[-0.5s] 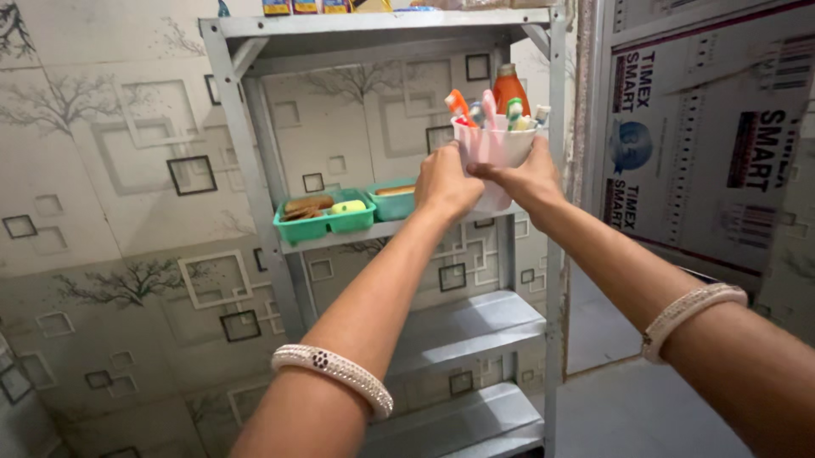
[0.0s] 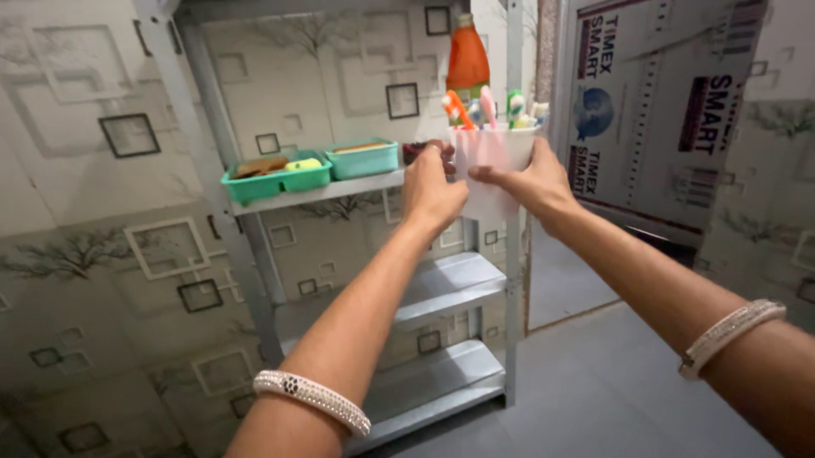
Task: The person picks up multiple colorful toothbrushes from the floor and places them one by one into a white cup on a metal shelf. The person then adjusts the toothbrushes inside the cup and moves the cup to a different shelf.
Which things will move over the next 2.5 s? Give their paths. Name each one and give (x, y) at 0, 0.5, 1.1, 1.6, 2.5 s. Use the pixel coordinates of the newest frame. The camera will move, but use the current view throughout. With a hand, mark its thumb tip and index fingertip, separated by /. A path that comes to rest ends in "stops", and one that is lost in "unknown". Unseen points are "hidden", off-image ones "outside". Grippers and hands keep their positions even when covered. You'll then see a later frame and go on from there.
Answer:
white plastic cup of toothbrushes: (494, 163) (509, 218) (482, 258) (473, 262) (474, 260)
left hand: (458, 181)/(448, 149) (476, 235)/(470, 204) (455, 275)/(448, 252) (452, 283)/(444, 260) (460, 287)/(448, 258)
right hand: (476, 174)/(516, 149) (496, 229)/(530, 204) (469, 273)/(502, 250) (460, 279)/(494, 258) (464, 273)/(492, 252)

